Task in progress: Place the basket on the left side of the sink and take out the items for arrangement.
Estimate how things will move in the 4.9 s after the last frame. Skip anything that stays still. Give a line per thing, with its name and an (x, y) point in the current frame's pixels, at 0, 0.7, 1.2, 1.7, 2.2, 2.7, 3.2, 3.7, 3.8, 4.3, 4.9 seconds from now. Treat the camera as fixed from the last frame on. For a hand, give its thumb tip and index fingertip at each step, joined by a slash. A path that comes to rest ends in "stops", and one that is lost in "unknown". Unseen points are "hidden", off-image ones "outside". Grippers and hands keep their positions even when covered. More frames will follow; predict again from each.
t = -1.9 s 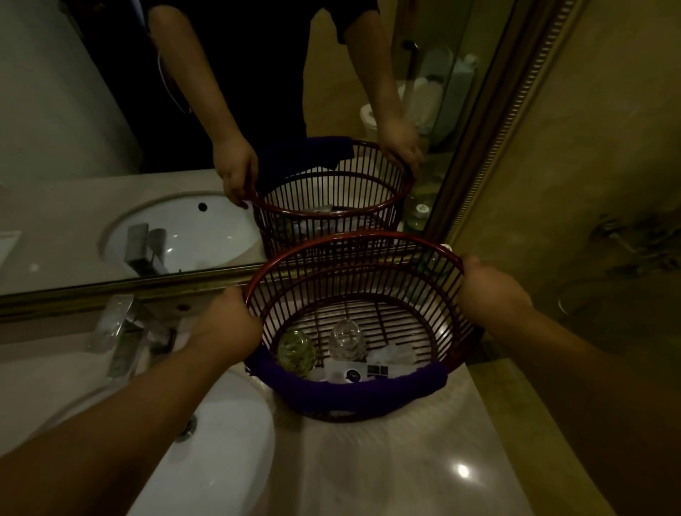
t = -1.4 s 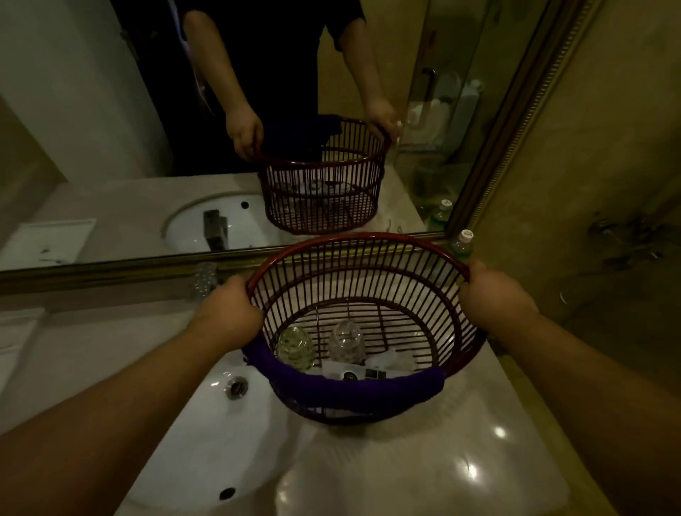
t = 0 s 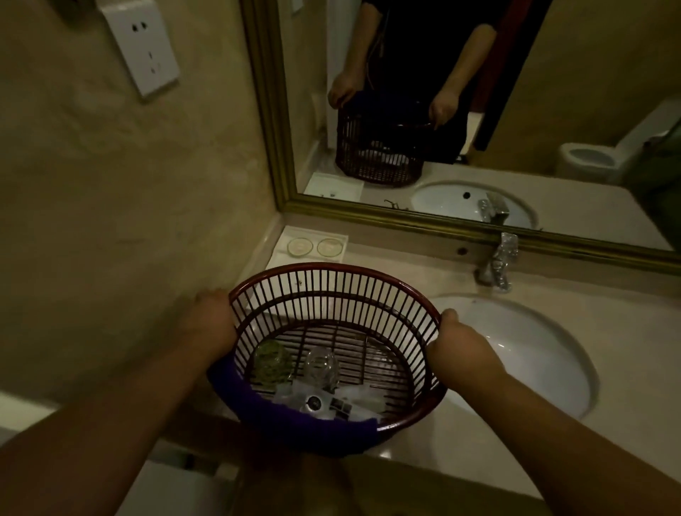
red slatted basket with purple cloth: (332, 359) (295, 349) (295, 354) (297, 352) (297, 353) (299, 353) (299, 349) (299, 348) (298, 348) (313, 345) (314, 343)
green glass cup: (270, 362) (241, 353) (244, 356) (244, 356) (244, 356) (244, 356) (244, 356) (244, 356) (244, 356) (237, 353) (254, 334)
clear glass cup: (321, 367) (286, 361) stops
small round soap with black label: (314, 404) (276, 396) stops
long white toiletry packet with black label: (338, 407) (301, 404) stops
small square white sachet: (306, 410) (268, 402) stops
left hand: (226, 327)/(220, 311) (221, 292)/(230, 258) (221, 281)/(224, 271) (232, 281)/(230, 271) (234, 279)/(229, 272) (237, 280)/(229, 273) (253, 278)/(246, 265) (279, 276)/(270, 265) stops
right hand: (442, 343)/(442, 330) (395, 347)/(404, 334) (353, 302)/(363, 283) (373, 305)/(368, 286) (373, 303)/(369, 286) (372, 309)/(368, 288) (345, 294)/(354, 280) (306, 273)/(313, 265) (305, 273)/(312, 264) (249, 348)/(241, 325) (249, 344)/(256, 302)

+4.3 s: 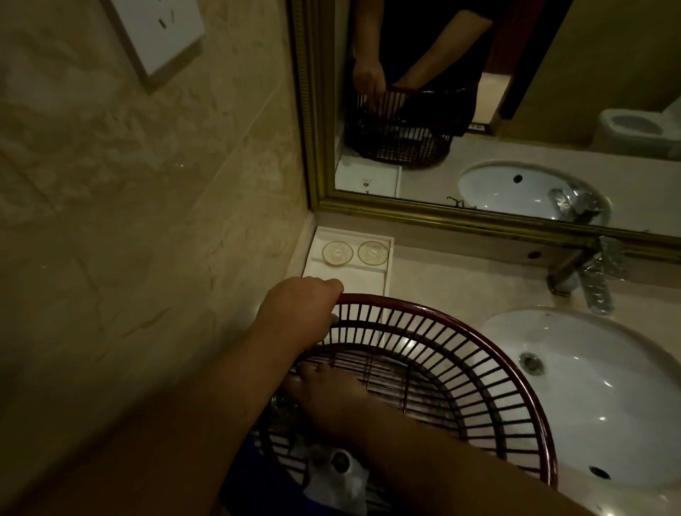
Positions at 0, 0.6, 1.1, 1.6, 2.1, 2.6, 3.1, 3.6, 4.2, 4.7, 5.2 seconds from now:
red slatted basket with purple cloth: (394, 415) (394, 411) (385, 417) (392, 393) (364, 357) (362, 355) (386, 383) (386, 421) (378, 420) (388, 411) (393, 389)
green glass cup: (283, 406) (310, 393) (372, 307) (339, 236) (329, 243) stops
clear glass cup: (346, 412) (346, 412) (346, 412) (346, 412) (346, 412) (346, 412) (346, 412) (344, 413) (352, 386) (372, 248) (372, 243)
left hand: (334, 314)/(326, 301) (336, 312)/(327, 299) (334, 311)/(330, 300) (333, 313)/(328, 299) (334, 306)/(335, 286) (332, 326)/(331, 307) stops
right hand: (303, 409)/(288, 374) (311, 419)/(313, 357) (358, 341)/(379, 264) (333, 249)/(349, 203) (328, 251)/(334, 222) (329, 245)/(335, 218) (328, 223)/(336, 222) (355, 436)/(339, 387) (352, 401)/(351, 346) (362, 248)/(373, 198) (369, 248)/(377, 220)

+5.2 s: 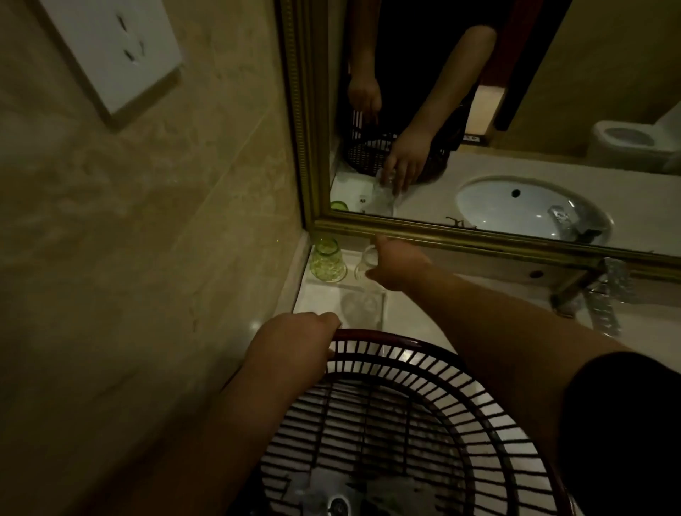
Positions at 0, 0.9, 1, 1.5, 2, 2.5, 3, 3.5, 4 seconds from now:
red slatted basket with purple cloth: (394, 436) (392, 422) (397, 427) (384, 476) (392, 478) (390, 474) (388, 473) (378, 465) (397, 428)
small round soap with black label: (338, 506) (338, 506) (338, 506) (338, 506) (333, 503) (329, 500) (327, 455) (352, 353) (375, 295)
right hand: (366, 274)/(374, 243) (365, 256)/(367, 240) (362, 248)/(366, 240) (343, 400)/(356, 401) outside/(334, 487) outside/(330, 493) (331, 477)/(320, 454) (358, 356)/(355, 350) (376, 297)/(370, 297)

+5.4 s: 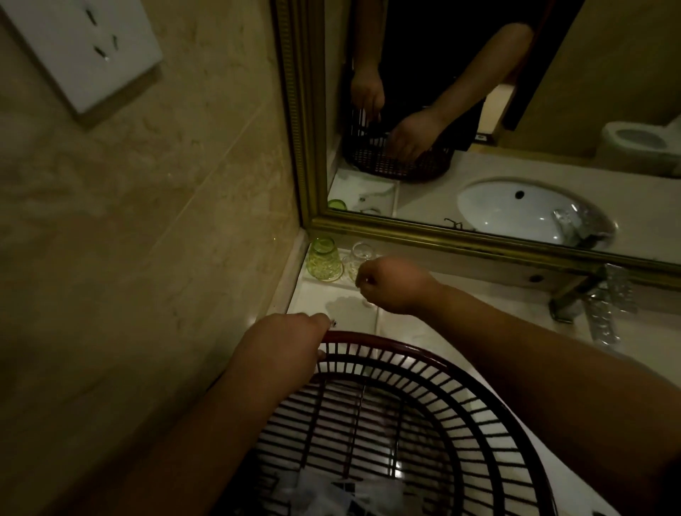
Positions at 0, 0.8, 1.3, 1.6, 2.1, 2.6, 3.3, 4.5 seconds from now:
red slatted basket with purple cloth: (388, 436) (370, 477) (370, 473) (369, 468) (371, 457) (377, 429) (364, 402) (377, 470)
long white toiletry packet with black label: hidden outside (338, 509) (347, 452) (356, 300) (316, 289) (303, 312) (297, 307)
left hand: (321, 354)/(317, 337) (323, 349)/(312, 337) (323, 348)/(313, 338) (323, 347)/(313, 333) (322, 345)/(318, 328) (320, 351)/(315, 336) (309, 378)/(318, 349) (322, 350)/(311, 340)
right hand: (363, 284)/(359, 287) (353, 512)/(342, 477) (346, 505)/(356, 495) (346, 436)/(349, 444) (384, 275)/(365, 275) (322, 279)/(318, 283) (304, 317)/(307, 318) (338, 507)/(341, 480)

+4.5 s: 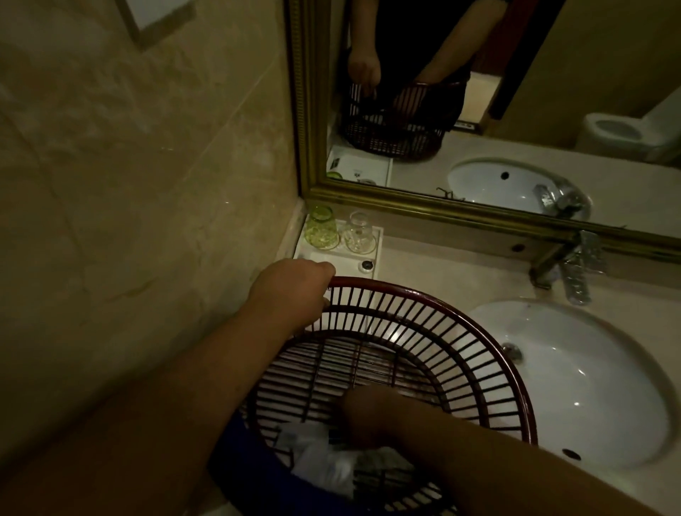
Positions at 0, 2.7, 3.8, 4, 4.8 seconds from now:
red slatted basket with purple cloth: (378, 399) (370, 351) (379, 399) (380, 397) (372, 394)
long white toiletry packet with black label: (344, 438) (312, 269) (318, 255) stops
long white toiletry packet with black label: hidden hidden (344, 442) (342, 434) (369, 369)
right hand: (340, 440)/(342, 420) (321, 265)/(320, 264) (359, 454)/(347, 434) (357, 440)/(350, 425) (365, 357)/(363, 366)

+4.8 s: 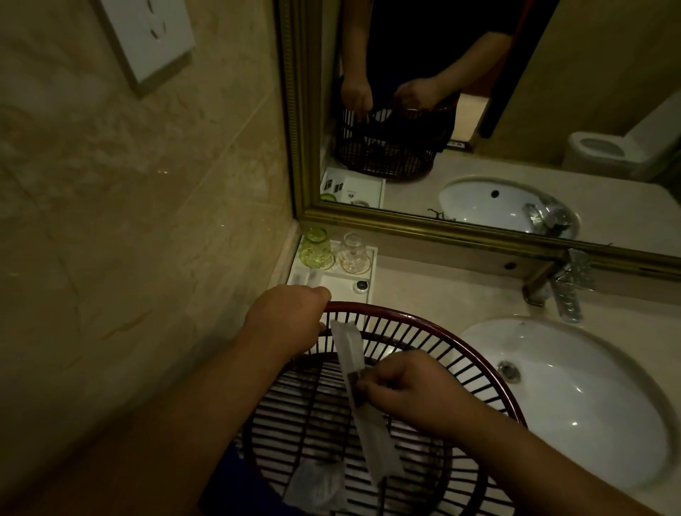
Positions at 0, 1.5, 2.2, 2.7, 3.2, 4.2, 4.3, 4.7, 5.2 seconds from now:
red slatted basket with purple cloth: (367, 420) (367, 375) (376, 426) (381, 430) (365, 414) (374, 393) stops
long white toiletry packet with black label: (363, 396) (322, 294) (327, 283) stops
small square white sachet: (317, 486) (317, 486) (317, 486) (305, 465) (337, 337) (357, 295) (358, 297) (363, 297) (356, 296)
right hand: (359, 384)/(357, 393) (328, 302)/(325, 297) (324, 441)/(324, 431) (321, 473)/(314, 449) (355, 348)/(343, 335) (377, 303)/(364, 297) (380, 305)/(368, 290) (383, 311)/(375, 302) (372, 307)/(368, 304)

